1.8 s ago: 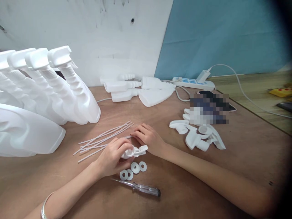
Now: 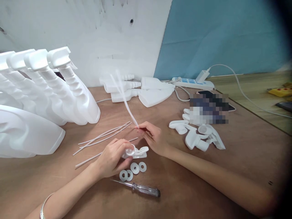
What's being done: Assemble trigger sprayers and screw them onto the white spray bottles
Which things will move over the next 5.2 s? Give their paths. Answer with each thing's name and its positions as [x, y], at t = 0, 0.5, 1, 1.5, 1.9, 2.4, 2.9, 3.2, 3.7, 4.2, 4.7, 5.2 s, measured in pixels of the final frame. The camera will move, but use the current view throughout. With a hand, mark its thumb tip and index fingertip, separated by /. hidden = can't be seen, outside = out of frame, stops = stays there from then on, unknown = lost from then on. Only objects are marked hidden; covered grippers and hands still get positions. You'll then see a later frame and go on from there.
white trigger sprayer head: [135, 151] [132, 148] [131, 146] [131, 147] [130, 147] [127, 148] [128, 148] [126, 148] [127, 148] [127, 148] [130, 146] [131, 147]
thin white dip tube: [126, 103] [161, 114] [149, 114] [154, 111] [161, 105] [120, 114] [118, 112] [153, 169] [129, 138] [128, 129] [129, 108] [142, 115]
thin white dip tube: [124, 99] [141, 117] [141, 117] [141, 117] [141, 117] [141, 117] [141, 117] [141, 117] [141, 117] [141, 117] [141, 117] [117, 127]
left hand: [129, 156]/[134, 151] [129, 154]/[129, 144] [129, 151]/[129, 142] [128, 152]/[131, 142] [129, 151]/[131, 142] [129, 151]/[131, 143] [130, 152]/[130, 145] [130, 151]/[131, 144] [130, 152]/[131, 144] [130, 153]/[131, 143] [127, 151]/[128, 144] [127, 153]/[129, 145]
right hand: [140, 131]/[136, 130] [138, 134]/[138, 134] [137, 134]/[135, 134] [137, 136]/[135, 136] [136, 139]/[131, 136] [130, 145]/[126, 145] [129, 146]/[126, 145] [130, 146]/[130, 149] [131, 144]/[131, 149] [129, 146]/[131, 150] [141, 128]/[138, 124] [141, 131]/[138, 127]

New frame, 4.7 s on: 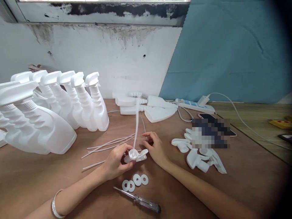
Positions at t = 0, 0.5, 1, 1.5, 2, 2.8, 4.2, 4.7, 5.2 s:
white trigger sprayer head: [136, 156] [136, 157] [136, 158] [136, 158] [136, 158] [136, 159] [129, 152] stops
thin white dip tube: [137, 122] [149, 129] [150, 130] [149, 129] [149, 130] [152, 130] [166, 135] [167, 140] [138, 147]
thin white dip tube: [144, 123] [125, 137] [100, 149] stops
white plastic spray bottle: [159, 114] [159, 114] [159, 114] [159, 114] [159, 111] [149, 114] hidden hidden hidden
left hand: [133, 160]/[133, 153] [132, 162]/[135, 155] [133, 163]/[136, 155] [133, 163]/[135, 155] [131, 163]/[135, 155] [132, 164]/[135, 157] [128, 157]/[129, 150] stops
right hand: [146, 141]/[143, 136] [146, 143]/[143, 140] [139, 145]/[140, 142] [150, 128]/[152, 115] [150, 121]/[156, 112] [146, 119]/[149, 112] unknown

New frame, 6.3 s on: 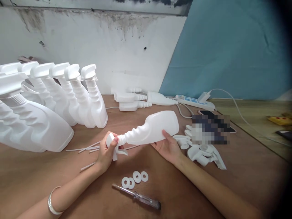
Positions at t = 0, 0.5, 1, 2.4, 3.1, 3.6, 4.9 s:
left hand: [117, 137]/[118, 140] [126, 142]/[119, 135] [121, 137]/[116, 134] [125, 142]/[117, 133] [122, 139]/[121, 147] [127, 145]/[121, 138] [125, 144]/[119, 139]

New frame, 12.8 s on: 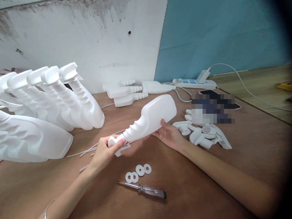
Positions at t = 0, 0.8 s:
left hand: [126, 140]/[127, 142] [125, 134]/[128, 136]

